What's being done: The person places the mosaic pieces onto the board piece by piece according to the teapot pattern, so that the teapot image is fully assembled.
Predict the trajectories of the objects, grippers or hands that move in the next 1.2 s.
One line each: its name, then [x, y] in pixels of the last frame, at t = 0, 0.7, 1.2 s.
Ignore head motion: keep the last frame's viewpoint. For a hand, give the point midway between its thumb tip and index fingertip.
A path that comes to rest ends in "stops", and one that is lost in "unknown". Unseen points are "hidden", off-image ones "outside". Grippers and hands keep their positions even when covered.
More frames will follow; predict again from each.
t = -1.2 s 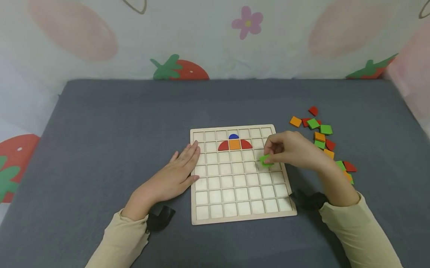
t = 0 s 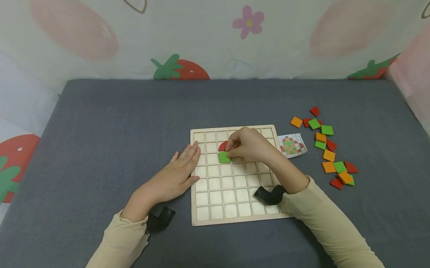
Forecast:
right hand: [225, 154] [225, 154] [235, 153]

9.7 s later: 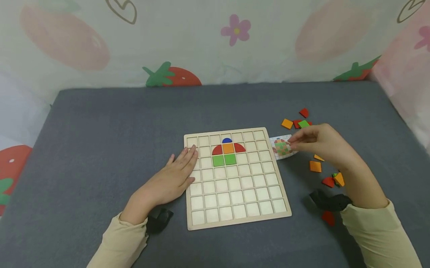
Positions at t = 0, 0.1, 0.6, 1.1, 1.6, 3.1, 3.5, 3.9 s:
right hand: [282, 144] [286, 144] [301, 150] [307, 151] [311, 139] [309, 131] [309, 128] unknown

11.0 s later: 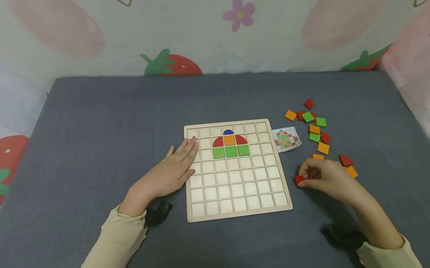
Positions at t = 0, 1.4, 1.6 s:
red quarter-circle tile: [299, 180] [261, 145] hidden
right hand: [291, 178] [258, 142] unknown

